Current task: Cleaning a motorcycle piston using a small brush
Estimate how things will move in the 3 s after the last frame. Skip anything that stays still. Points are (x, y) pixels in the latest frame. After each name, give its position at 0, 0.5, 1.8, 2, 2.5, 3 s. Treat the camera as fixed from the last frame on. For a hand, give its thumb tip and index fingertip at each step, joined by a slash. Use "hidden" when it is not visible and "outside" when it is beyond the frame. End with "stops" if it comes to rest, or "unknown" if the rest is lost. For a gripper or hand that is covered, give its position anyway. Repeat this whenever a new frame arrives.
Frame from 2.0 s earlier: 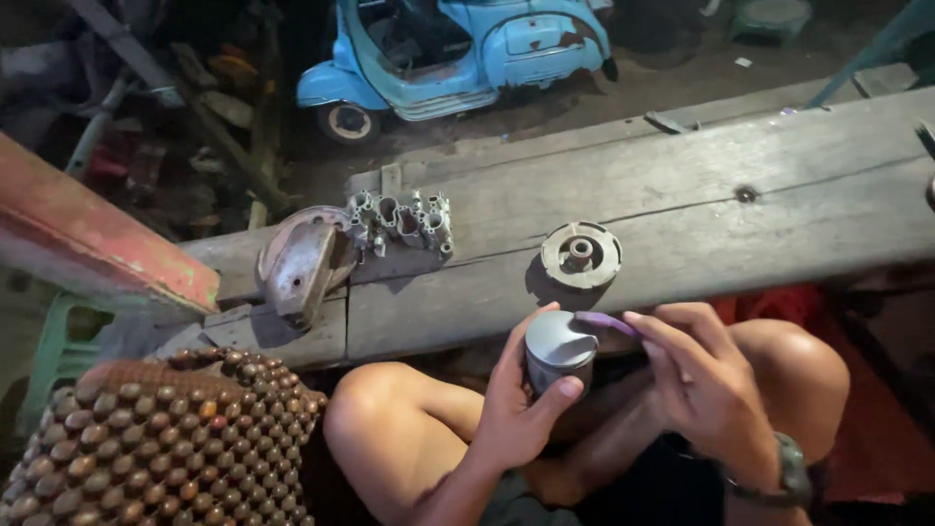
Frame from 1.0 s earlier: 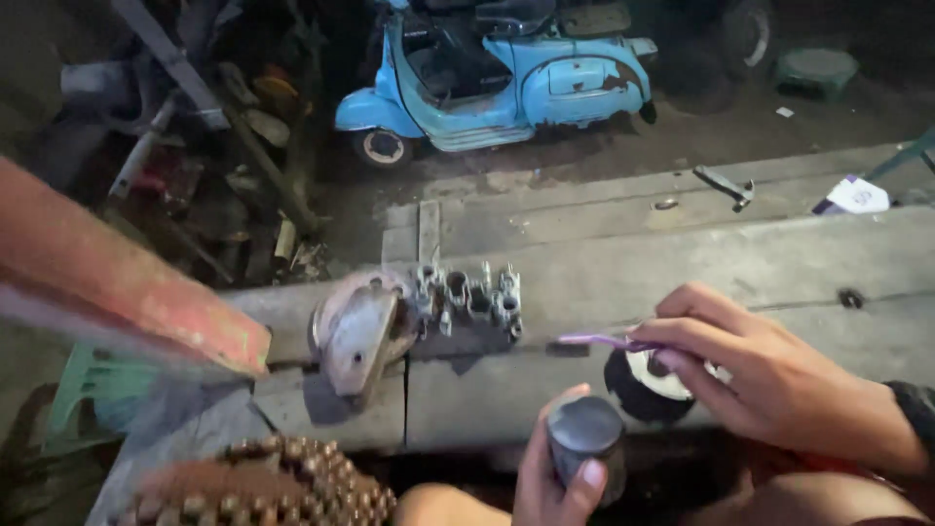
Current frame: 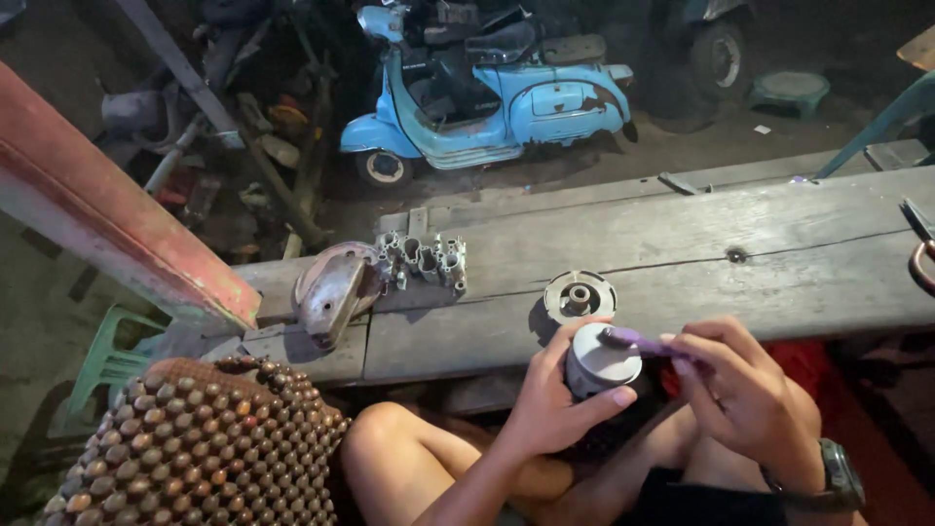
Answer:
grey metal piston: (603, 362) (615, 375) (621, 446) (626, 449) (617, 456) (622, 410)
small purple brush: (647, 345) (652, 352) (680, 415) (681, 423) (670, 427) (674, 394)
left hand: (628, 396)/(608, 322) (639, 412)/(620, 337) (644, 487)/(624, 409) (649, 488)/(628, 405) (637, 492)/(621, 421) (647, 445)/(629, 377)
right hand: (684, 368)/(667, 340) (696, 383)/(677, 349) (720, 454)/(704, 421) (717, 462)/(703, 433) (710, 459)/(694, 430) (697, 428)/(687, 390)

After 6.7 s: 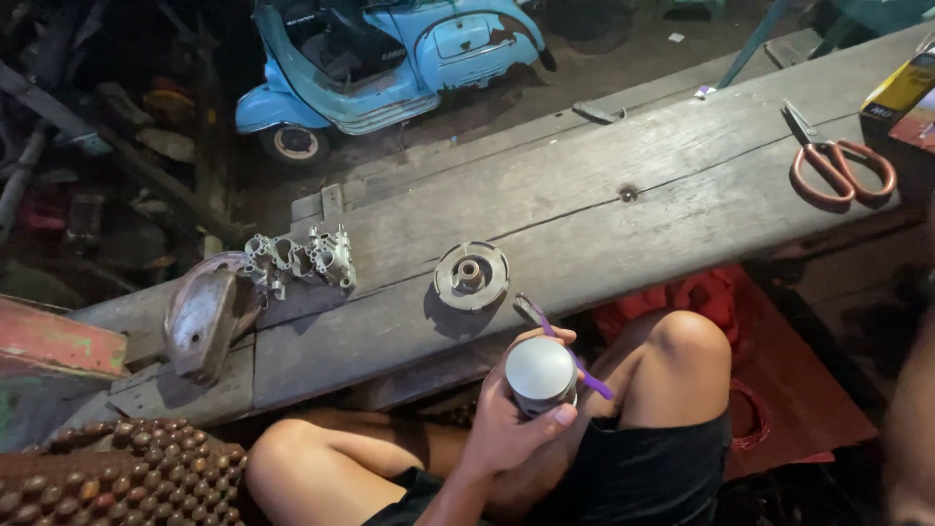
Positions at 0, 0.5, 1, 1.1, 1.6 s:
grey metal piston: (541, 376) (561, 387) (549, 378) stops
small purple brush: (558, 343) (577, 340) (606, 359) (598, 381) (608, 346)
left hand: (572, 410)/(564, 337) (586, 430)/(581, 345) (576, 413)/(563, 348) stops

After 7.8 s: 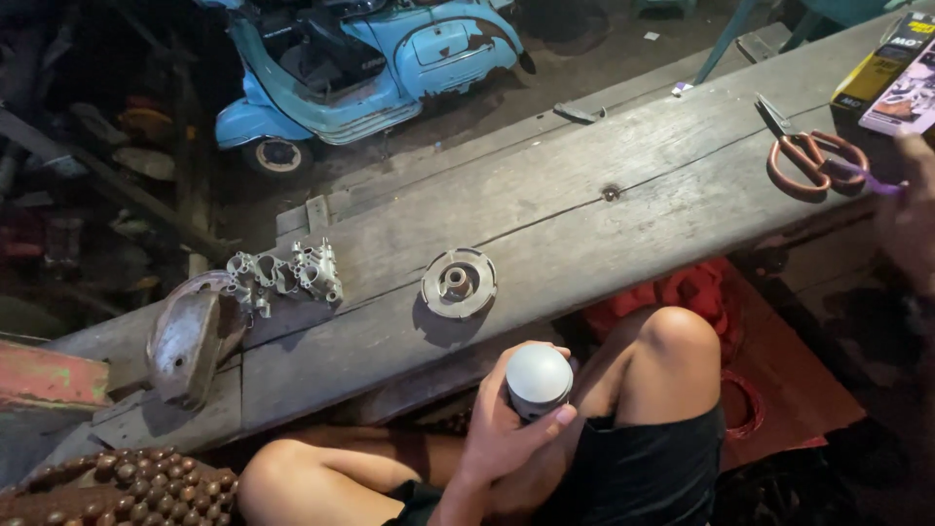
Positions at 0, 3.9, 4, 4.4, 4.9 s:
grey metal piston: (538, 381) (540, 384) (539, 383) (545, 383) (570, 394)
small purple brush: (868, 180) hidden (863, 201) (833, 254) (677, 383)
left hand: (570, 417)/(555, 354) (573, 413)/(548, 353) (571, 412)/(547, 351) (578, 413)/(554, 354) (603, 426)/(575, 361)

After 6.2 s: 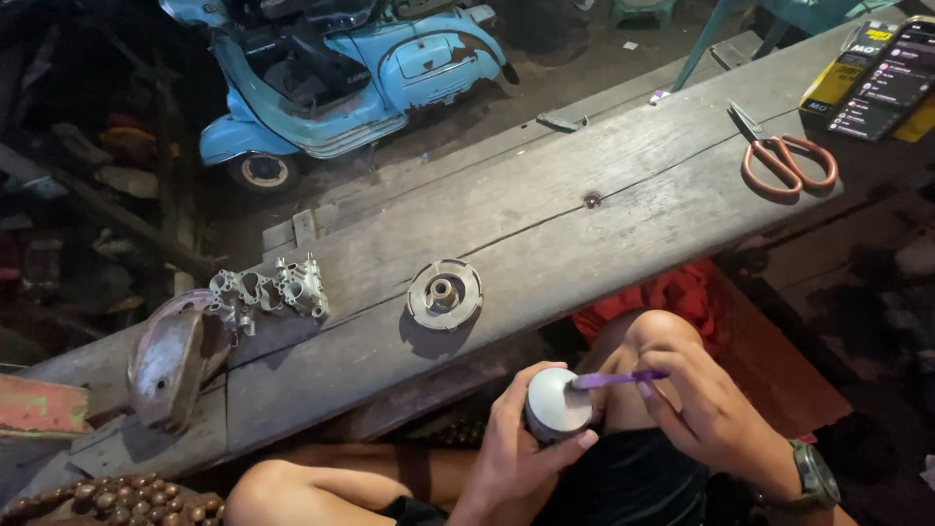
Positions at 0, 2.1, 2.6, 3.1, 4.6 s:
grey metal piston: (558, 406) (536, 401) (533, 399) stops
small purple brush: (617, 378) hidden hidden (839, 180) (806, 167)
left hand: (588, 439)/(562, 370) (569, 434)/(540, 364) (567, 433)/(538, 362) stops

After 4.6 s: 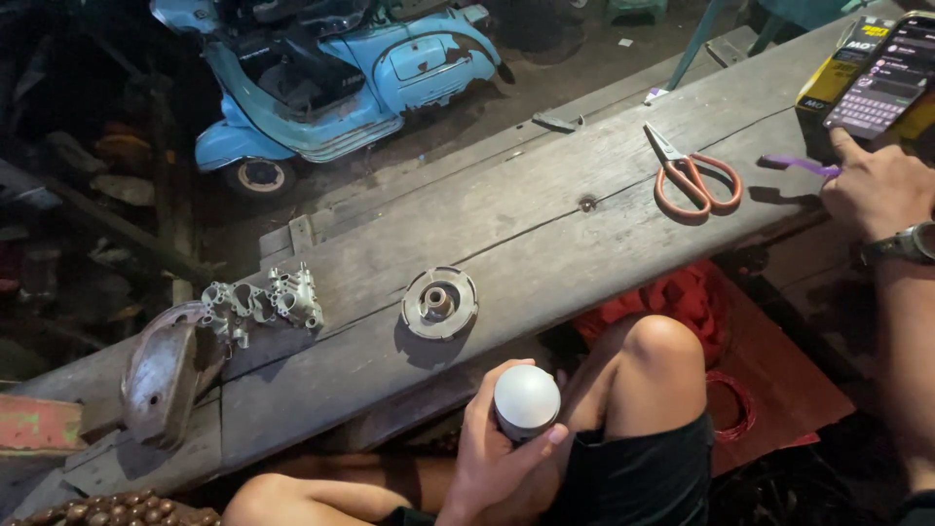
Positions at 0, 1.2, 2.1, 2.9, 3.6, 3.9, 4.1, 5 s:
small purple brush: (804, 164) (817, 159) (827, 168) (832, 167) (823, 167) (820, 164) (819, 167) (814, 159)
right hand: (846, 177)/(840, 130) (862, 170)/(864, 110) (864, 179)/(869, 136) (869, 178)/(888, 128) (863, 179)/(861, 124) (859, 180)/(858, 138) (854, 151)/(862, 170) (853, 175)/(853, 116)

